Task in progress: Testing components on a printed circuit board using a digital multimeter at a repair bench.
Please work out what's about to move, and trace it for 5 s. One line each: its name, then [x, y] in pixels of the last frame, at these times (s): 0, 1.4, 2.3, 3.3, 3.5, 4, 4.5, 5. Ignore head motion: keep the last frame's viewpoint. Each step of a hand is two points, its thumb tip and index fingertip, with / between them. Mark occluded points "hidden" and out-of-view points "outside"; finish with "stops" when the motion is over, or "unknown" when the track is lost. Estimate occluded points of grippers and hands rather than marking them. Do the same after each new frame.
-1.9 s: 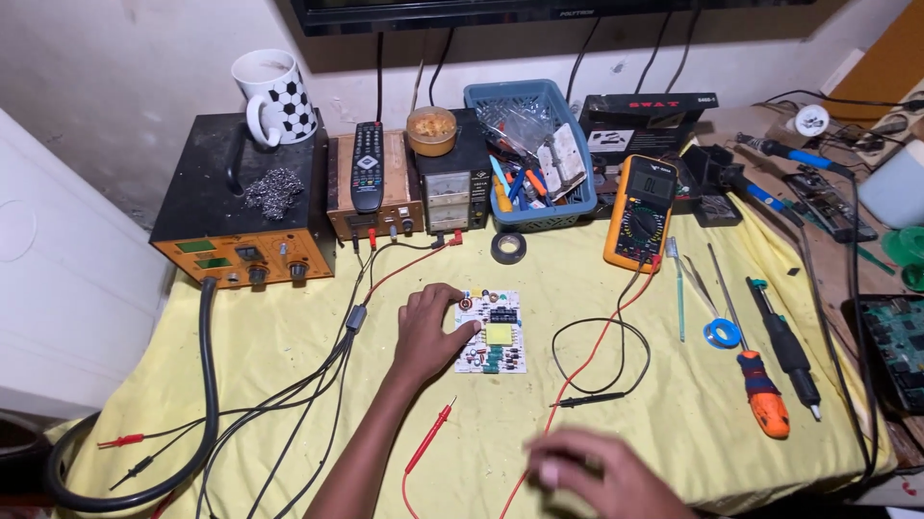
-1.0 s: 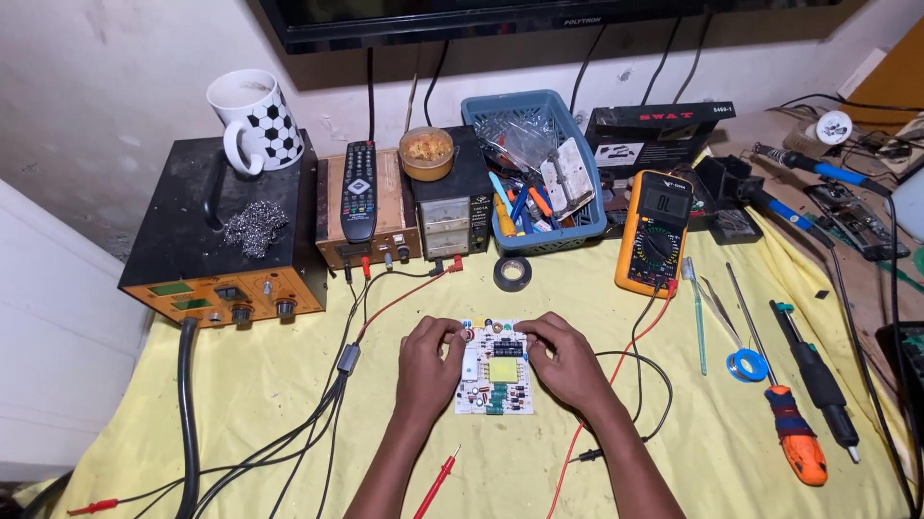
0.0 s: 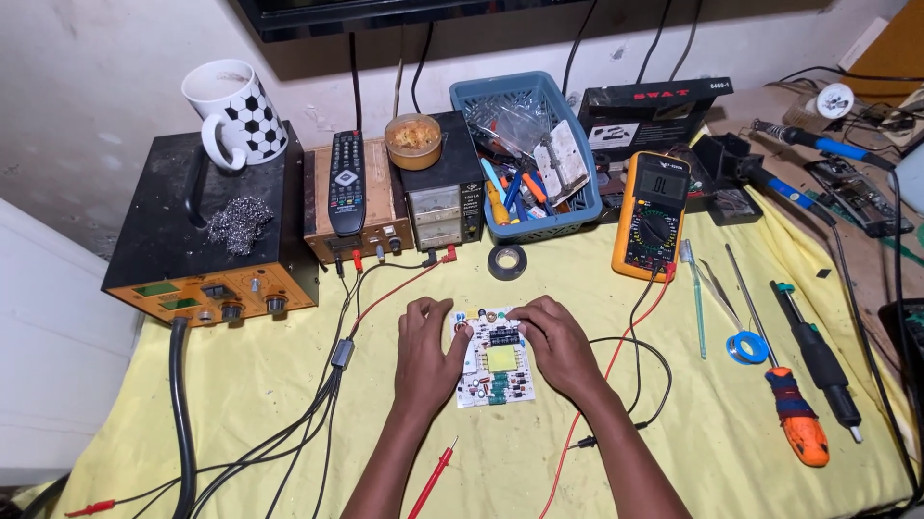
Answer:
white printed circuit board: [495, 358] [484, 319] [476, 315] [468, 305] stops
left hand: [466, 328]/[451, 307] [479, 337]/[444, 279] [454, 321]/[440, 281] [461, 348]/[421, 266] [463, 348]/[423, 266] [462, 346]/[422, 264] [463, 350]/[423, 269] [458, 336]/[421, 269]
right hand: [524, 325]/[510, 316] [513, 311]/[503, 284] [508, 309]/[496, 281] [507, 316]/[489, 307] stops

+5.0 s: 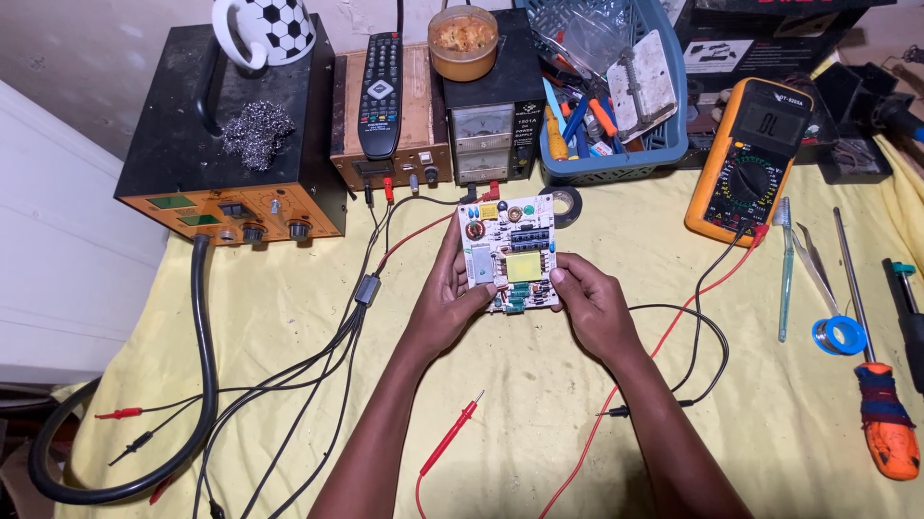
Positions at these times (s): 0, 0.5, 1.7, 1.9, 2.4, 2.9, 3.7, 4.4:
white printed circuit board: [511, 255] [510, 256] [499, 273] [502, 278] stops
orange digital multimeter: [748, 161] [748, 161] [748, 161] [748, 161] [746, 163] [693, 182] [686, 191] [687, 193]
left hand: [495, 290]/[459, 209] [497, 289]/[458, 211] [481, 268]/[472, 232] [485, 272]/[478, 234] [486, 273]/[479, 235] [488, 275]/[480, 236] [491, 276]/[483, 236] [490, 275]/[482, 243]
right hand: [559, 271]/[535, 263] [558, 272]/[536, 264] [584, 261]/[572, 248] [697, 207]/[739, 175] [694, 207]/[811, 140] [653, 248]/[735, 158] [646, 255]/[724, 163] [636, 402]/[627, 391]

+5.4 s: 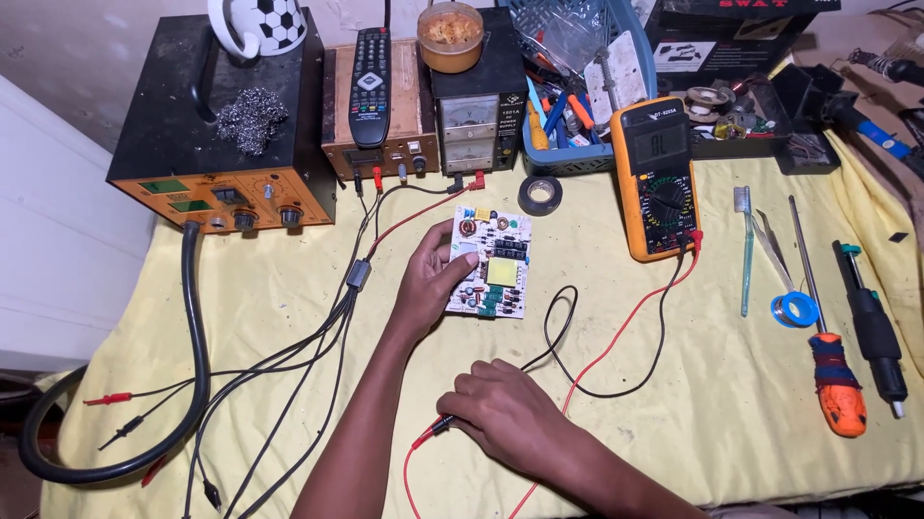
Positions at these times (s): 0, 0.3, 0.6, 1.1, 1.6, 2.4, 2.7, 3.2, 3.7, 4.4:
white printed circuit board: [488, 262] [489, 274] [491, 284] [490, 289] [494, 316] [503, 325] stops
red multimeter probe: [440, 422] [513, 366] [684, 237] [619, 221] [613, 243] [553, 269] [542, 278] [463, 262] [457, 252] [466, 258]
black multimeter probe: [465, 408] [534, 369] [703, 246] [630, 232] [630, 239] [565, 271] [556, 288] [587, 259] [597, 259] [559, 277]
left hand: [476, 256]/[470, 226] [479, 266]/[469, 239] [484, 277]/[474, 243] [487, 267]/[475, 254] [485, 291]/[469, 277] [494, 286]/[483, 271] [552, 322]/[545, 290] [491, 261]/[483, 254] [482, 269]/[475, 263] [487, 272]/[486, 270]
right hand: [445, 416]/[455, 414] [526, 370]/[519, 358] [682, 241]/[670, 233] [622, 221]/[608, 207] [620, 240]/[594, 237] [547, 274]/[531, 275] [537, 285]/[532, 283] [580, 272]/[563, 252] [607, 268]/[583, 226] [536, 275]/[521, 278]

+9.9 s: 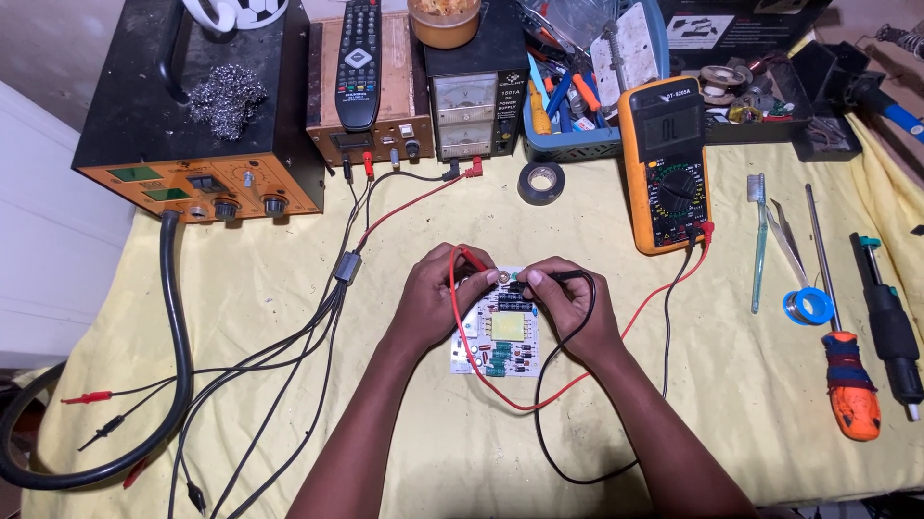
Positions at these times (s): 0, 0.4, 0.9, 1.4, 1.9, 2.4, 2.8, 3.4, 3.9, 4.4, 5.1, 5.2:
black multimeter probe: [553, 278] [553, 281] [547, 285] [540, 288] [529, 291] [525, 291] [526, 290] [525, 290] [548, 285] [541, 287] [526, 291] [526, 291]
left hand: [495, 277]/[495, 268] [499, 279]/[500, 271] [498, 272]/[502, 256] [498, 269]/[500, 237] [498, 270]/[500, 236] [500, 269]/[502, 236] [497, 269]/[500, 237] [496, 270]/[500, 238] [491, 270]/[495, 244] [499, 274]/[500, 250] stops
right hand: [531, 274]/[518, 282] [531, 276]/[518, 282] [527, 276]/[520, 286] [520, 280]/[515, 288] [509, 288]/[504, 290] [505, 285]/[500, 287] [506, 283]/[500, 287] [507, 283]/[501, 287] [530, 275]/[524, 288] [523, 278]/[517, 289] [507, 285]/[503, 289] [508, 285]/[502, 288]

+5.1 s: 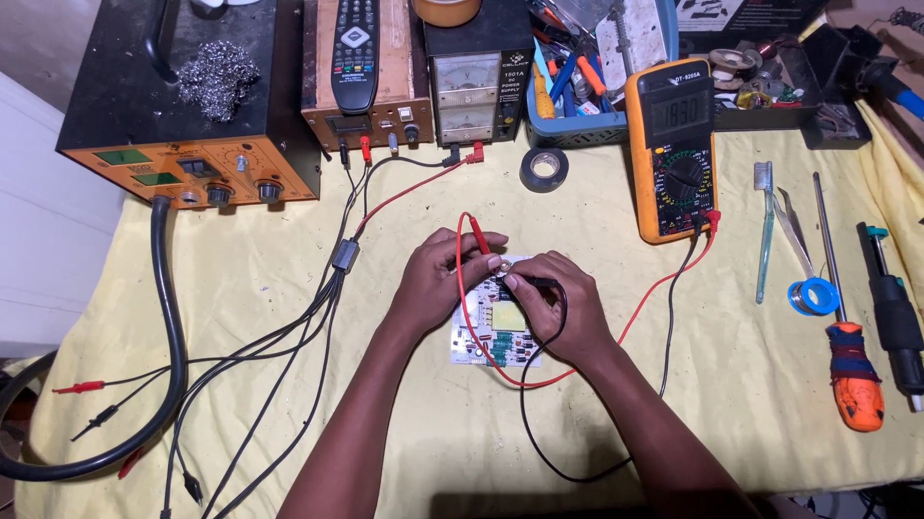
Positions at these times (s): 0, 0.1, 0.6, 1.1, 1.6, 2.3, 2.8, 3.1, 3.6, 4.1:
black multimeter probe: [528, 280] [529, 280] [529, 280] [548, 270] [545, 270] [547, 270] [545, 270] [539, 277] [539, 278] [525, 286]
right hand: [509, 274]/[504, 278] [510, 273]/[503, 277] [510, 271]/[503, 275] [527, 262]/[520, 274] [523, 261]/[518, 272] [523, 263]/[518, 277] [526, 263]/[518, 275] [520, 270]/[513, 278] [518, 270]/[513, 279] [507, 280]/[500, 281]

